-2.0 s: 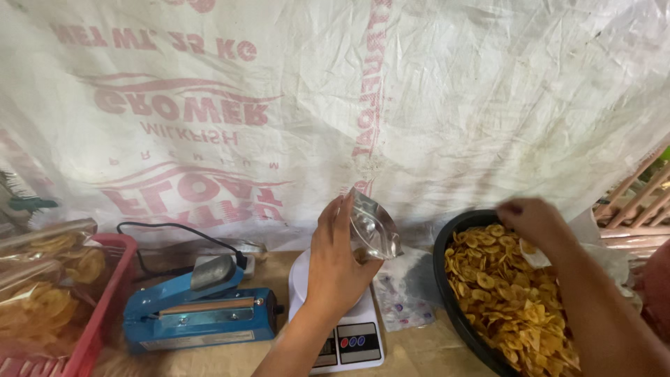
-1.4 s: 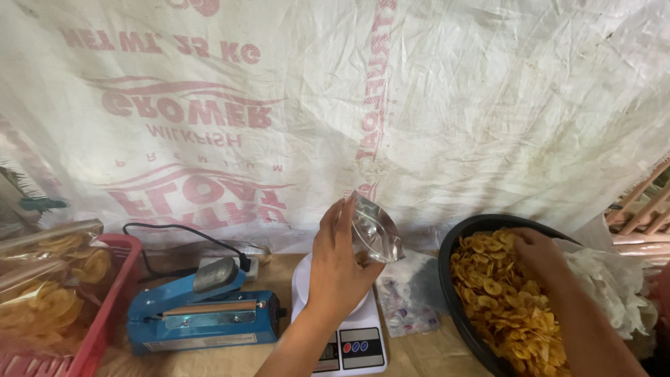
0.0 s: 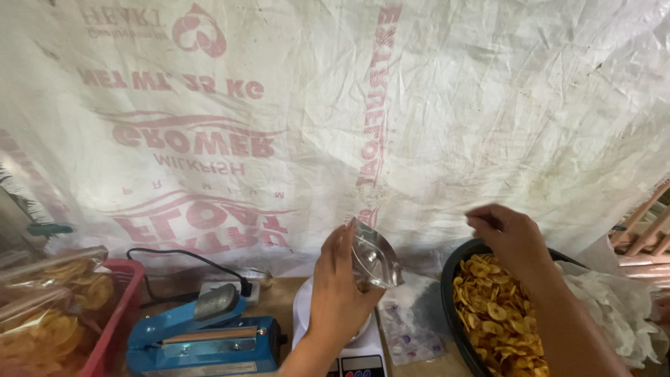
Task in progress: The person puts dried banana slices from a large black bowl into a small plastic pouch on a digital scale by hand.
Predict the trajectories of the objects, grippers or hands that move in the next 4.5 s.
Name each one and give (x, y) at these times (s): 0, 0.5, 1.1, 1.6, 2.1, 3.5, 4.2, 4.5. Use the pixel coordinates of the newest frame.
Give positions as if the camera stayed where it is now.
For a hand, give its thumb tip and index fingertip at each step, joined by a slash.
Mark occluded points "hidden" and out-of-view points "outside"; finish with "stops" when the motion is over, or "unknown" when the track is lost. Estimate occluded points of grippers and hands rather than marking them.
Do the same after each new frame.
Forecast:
small clear and silver plastic pouch: (373, 262) (371, 257) (385, 262) (373, 258) (361, 249) (379, 255) (363, 250) (365, 251)
left hand: (384, 284)/(349, 224) (379, 279)/(349, 220) (388, 286)/(362, 225) (382, 281)/(349, 220) (376, 274)/(335, 211) (382, 282)/(354, 219) (373, 272)/(340, 215) (376, 272)/(342, 215)
right hand: (470, 227)/(467, 220) (504, 258)/(508, 254) (460, 236)/(456, 227) (403, 254)/(398, 238) unknown

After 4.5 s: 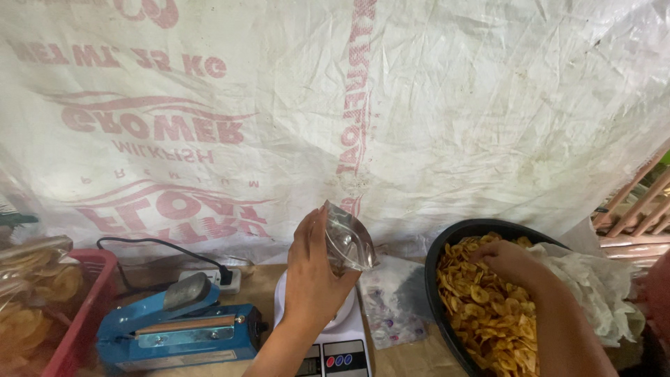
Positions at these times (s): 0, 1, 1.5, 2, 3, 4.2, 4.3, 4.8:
small clear and silver plastic pouch: (347, 245) (353, 248) (351, 248) (364, 257) (363, 254) (355, 246) stops
left hand: (358, 266)/(321, 207) (364, 270)/(328, 208) (364, 272)/(326, 212) (368, 281)/(339, 217) (370, 280)/(337, 214) (362, 275)/(328, 209) stops
right hand: (485, 260)/(472, 261) (478, 247)/(470, 253) (477, 302)/(497, 305) (469, 273)/(469, 263) (394, 230)/(385, 212) (482, 268)/(481, 259) (463, 273)/(460, 260) (485, 261)/(485, 257)

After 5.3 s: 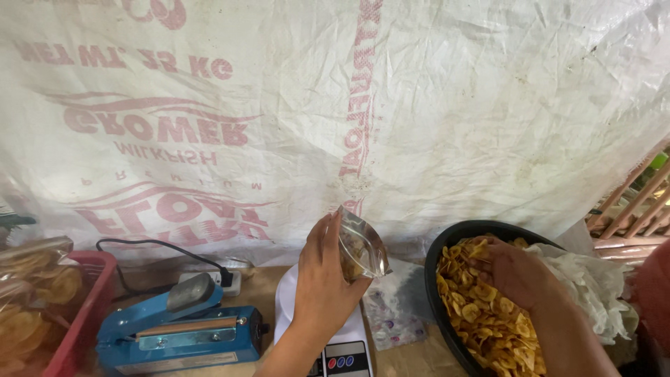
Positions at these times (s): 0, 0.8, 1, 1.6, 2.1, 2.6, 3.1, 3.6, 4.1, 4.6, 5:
small clear and silver plastic pouch: (360, 251) (359, 249) (359, 249) (357, 249) (376, 255) (351, 248) (349, 251) (350, 251) (353, 247) (364, 256) (375, 258)
small bunch of dried banana slices: (481, 252) (486, 250) (487, 251) (483, 254) (415, 211) hidden hidden hidden hidden hidden hidden
left hand: (367, 277)/(335, 212) (367, 275)/(333, 211) (367, 275)/(332, 210) (366, 274)/(333, 210) (377, 286)/(351, 219) (365, 270)/(322, 213) (364, 267)/(325, 212) (364, 269)/(327, 213) (367, 271)/(330, 210) (377, 273)/(340, 214) (380, 281)/(351, 220)
right hand: (488, 246)/(479, 242) (494, 249)/(478, 241) (494, 249)/(483, 246) (493, 256)/(477, 243) (420, 216)/(411, 211) (425, 227)/(419, 223) (484, 297)/(475, 273) (477, 293)/(476, 287) (481, 271)/(484, 265) (464, 269)/(472, 270) (429, 233)/(430, 232)

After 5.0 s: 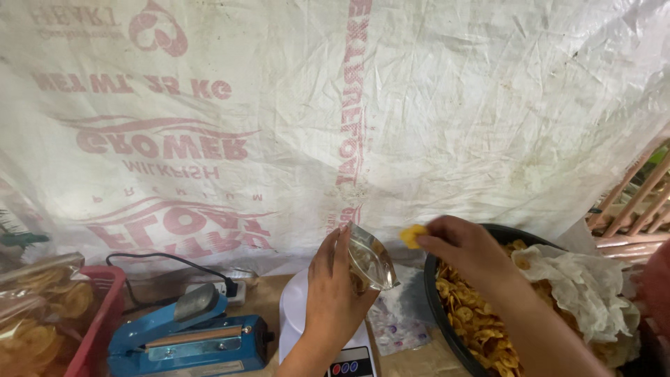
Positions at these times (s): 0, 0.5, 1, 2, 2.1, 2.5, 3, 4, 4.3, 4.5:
small clear and silver plastic pouch: (370, 265) (354, 258) (356, 255) (357, 261) (359, 261) (367, 265) (356, 262) (362, 265) (367, 268) (367, 269)
dried banana slice: hidden hidden hidden hidden hidden hidden hidden (492, 260) (456, 251) (380, 248)
left hand: (375, 288)/(344, 229) (369, 280)/(328, 220) (371, 278)/(330, 221) (371, 283)/(332, 224) (371, 286)/(334, 224) (373, 292)/(343, 229) (369, 288)/(330, 225) (373, 289)/(337, 227) (375, 294)/(342, 231) (376, 290)/(340, 232)
right hand: (422, 239)/(424, 239) (445, 273)/(444, 266) (493, 285)/(486, 275) (464, 286)/(474, 281) (469, 280)/(475, 277) (427, 234)/(427, 239) (440, 262)/(441, 259) (496, 272)/(489, 268) (460, 260)/(457, 260) (394, 251)/(398, 248)

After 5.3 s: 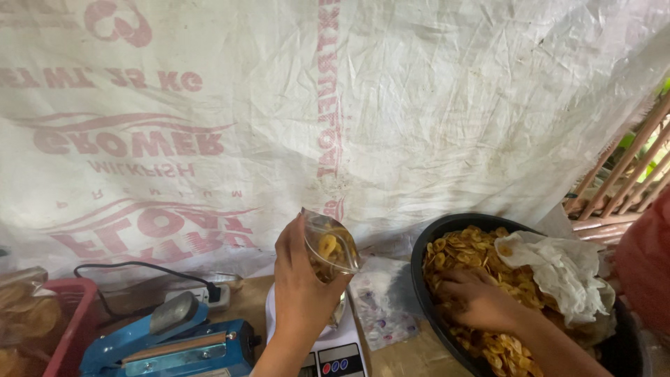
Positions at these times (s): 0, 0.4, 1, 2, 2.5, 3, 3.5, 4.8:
small clear and silver plastic pouch: (330, 253) (331, 251) (331, 253) (356, 258) (343, 255) (341, 254) (338, 255) (348, 256)
left hand: (353, 270)/(299, 212) (352, 268)/(300, 214) (352, 269)/(300, 214) (366, 284)/(327, 222) (362, 277)/(314, 219) (358, 280)/(311, 219) (356, 275)/(309, 217) (359, 283)/(318, 221)
right hand: (448, 310)/(437, 283) (468, 264)/(467, 258) (463, 275)/(459, 270) (373, 233)/(371, 219) (455, 278)/(456, 271) (467, 247)/(461, 243) (466, 251)/(480, 247) (456, 229)/(452, 232)

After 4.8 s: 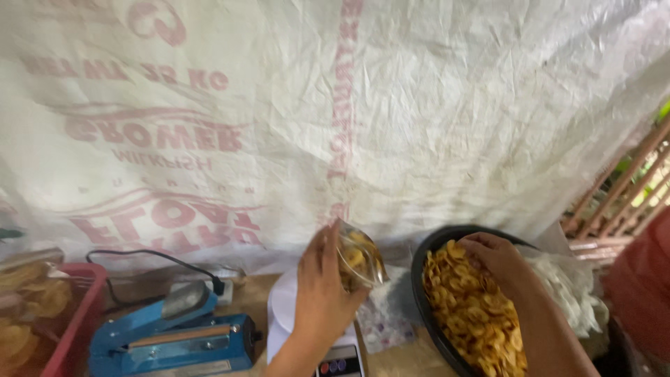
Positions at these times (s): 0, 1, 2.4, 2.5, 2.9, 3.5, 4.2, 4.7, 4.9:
small clear and silver plastic pouch: (359, 260) (337, 253) (334, 254) (335, 253) (336, 252) (335, 250) (332, 248) stops
left hand: (368, 287)/(332, 224) (363, 271)/(309, 217) (360, 269)/(308, 215) (360, 269)/(308, 214) (359, 271)/(309, 214) (358, 268)/(306, 213) stops
right hand: (463, 242)/(458, 244) (425, 240)/(424, 239) (478, 273)/(471, 265) (467, 278)/(460, 273) (447, 304)/(446, 302) (475, 276)/(463, 267) (490, 272)/(480, 271) (459, 311)/(458, 296) (463, 296)/(459, 293)

